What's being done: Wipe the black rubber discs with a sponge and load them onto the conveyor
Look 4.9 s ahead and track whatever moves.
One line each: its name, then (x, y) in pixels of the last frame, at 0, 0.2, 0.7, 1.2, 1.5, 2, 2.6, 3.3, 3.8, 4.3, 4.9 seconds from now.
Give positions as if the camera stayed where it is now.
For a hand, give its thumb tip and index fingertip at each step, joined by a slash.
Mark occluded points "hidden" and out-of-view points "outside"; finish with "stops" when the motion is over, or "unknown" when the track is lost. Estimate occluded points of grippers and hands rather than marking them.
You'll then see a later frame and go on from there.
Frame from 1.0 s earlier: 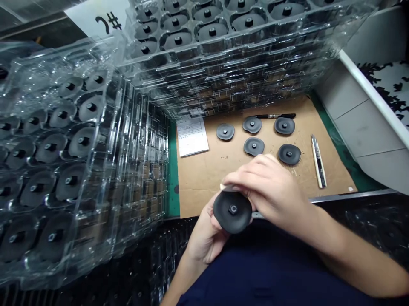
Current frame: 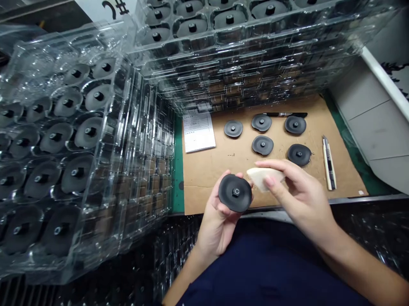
black rubber disc: (235, 193) (229, 192) (247, 201) (249, 211) (245, 203) hidden hidden (226, 195) (231, 198) (237, 200) (230, 188)
cream wedge sponge: (263, 178) (230, 210) (252, 184) hidden hidden hidden hidden (253, 177) (248, 178) (241, 178) (262, 206)
left hand: (225, 205)/(228, 176) (235, 204)/(226, 176) (237, 221)/(234, 179) (237, 210)/(243, 186) (223, 207)/(243, 183) unknown
right hand: (262, 185)/(253, 173) (236, 207)/(220, 200) (262, 203)/(246, 194) (253, 195)/(236, 196) (260, 192)/(252, 191) (266, 207)/(243, 206) (253, 204)/(231, 205) (255, 176)/(246, 172) (236, 208)/(215, 195) (257, 175)/(238, 176) (267, 204)/(256, 199)

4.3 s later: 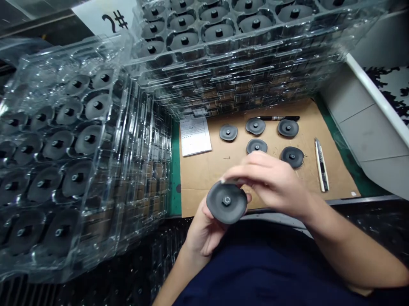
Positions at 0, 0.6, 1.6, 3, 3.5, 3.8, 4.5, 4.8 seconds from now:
black rubber disc: (227, 201) (223, 190) (232, 208) (238, 225) (220, 213) (221, 212) (220, 209) (218, 191)
cream wedge sponge: (229, 181) (253, 207) (249, 185) (229, 198) (246, 219) (238, 219) (240, 259) (268, 211)
left hand: (207, 200)/(225, 176) (205, 187)/(225, 176) (220, 219)/(223, 187) (226, 249)/(230, 193) (221, 221)/(214, 187) (220, 229)/(212, 188) (215, 215)/(213, 186) (197, 191)/(214, 172)
right hand: (243, 177)/(226, 178) (259, 205)/(248, 200) (252, 182)/(242, 178) (256, 215)/(233, 207) (252, 213)/(236, 202) (252, 221)/(233, 208) (255, 254)/(233, 247) (270, 209)/(260, 201)

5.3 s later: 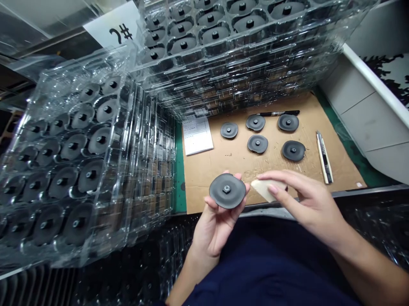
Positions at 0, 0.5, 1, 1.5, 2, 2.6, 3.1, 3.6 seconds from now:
black rubber disc: (228, 190) (226, 197) (234, 195) (232, 201) (217, 200) (231, 211) (246, 224) (262, 210)
cream wedge sponge: (267, 189) (234, 205) (247, 190) (232, 213) (243, 178) stops
left hand: (210, 194)/(223, 172) (223, 216)/(219, 178) (232, 212)/(224, 179) (230, 216)/(227, 181) (196, 205)/(219, 182) (245, 228)/(198, 185) (260, 245)/(225, 180) (268, 227)/(240, 179)
right hand: (267, 190)/(255, 180) (252, 215)/(234, 202) (257, 202)/(243, 187) (246, 215)/(230, 209) (247, 181)/(239, 176) (249, 210)/(242, 201) (260, 234)/(262, 227) (296, 224)/(279, 213)

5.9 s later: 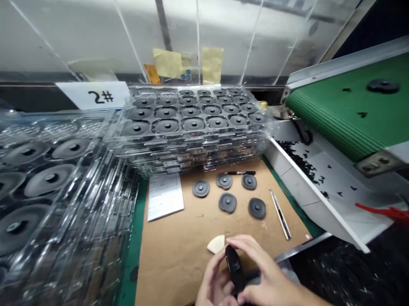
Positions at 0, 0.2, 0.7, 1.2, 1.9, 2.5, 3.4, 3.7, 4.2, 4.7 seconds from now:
black rubber disc: (235, 269) (212, 282) (180, 262) (186, 250) (188, 250) (195, 259) outside (230, 303) (211, 286) (198, 279)
cream wedge sponge: (217, 245) (217, 245) (218, 253) (194, 270) (197, 244) hidden hidden hidden (233, 252) (234, 257)
right hand: outside/(227, 243) outside/(209, 251) (220, 257)/(212, 247) (192, 259)/(186, 262) (194, 253)/(188, 256) (198, 270)/(187, 269) (250, 300)/(235, 299) (240, 302)/(222, 302) (236, 252)/(230, 243) (234, 265)/(229, 251)

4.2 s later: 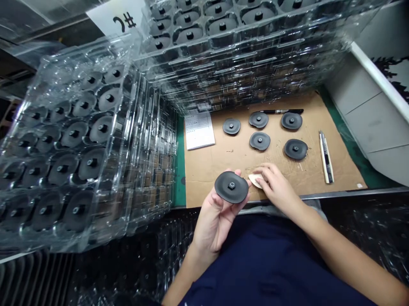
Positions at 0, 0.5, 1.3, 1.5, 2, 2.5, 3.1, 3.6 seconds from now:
black rubber disc: (231, 187) (222, 183) (227, 195) (231, 198) (255, 206) (253, 200) (228, 190) (229, 190)
cream wedge sponge: (256, 179) (255, 183) (225, 202) (237, 223) (242, 194) (246, 171) (246, 184) (246, 194)
left hand: (219, 191)/(231, 174) (214, 187)/(221, 172) (230, 200)/(224, 178) (242, 207)/(228, 176) (259, 214)/(246, 177) (252, 204)/(250, 184) (233, 190)/(233, 175) (227, 196)/(225, 172)
right hand: (259, 179)/(254, 172) (255, 187)/(252, 178) (228, 203)/(213, 200) (239, 217)/(222, 208) (270, 203)/(252, 190) (256, 177)/(241, 174) (243, 184)/(227, 173) (251, 198)/(236, 192)

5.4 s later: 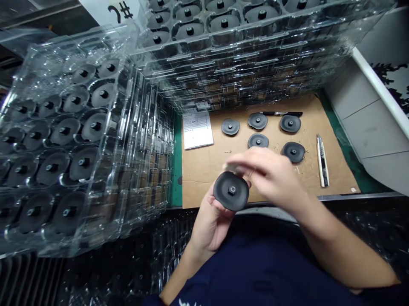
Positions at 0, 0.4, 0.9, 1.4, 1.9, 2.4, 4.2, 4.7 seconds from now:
black rubber disc: hidden (224, 184) (225, 194) (240, 205) (230, 205) (246, 201) hidden hidden
cream wedge sponge: (229, 167) (245, 176) (242, 176) (238, 176) (235, 176) stops
right hand: (242, 175)/(226, 173) (246, 176)/(239, 171) (235, 191)/(219, 179) (242, 193)/(223, 195) (247, 176)/(237, 170) (266, 206)/(261, 190) (222, 209)/(219, 212) outside

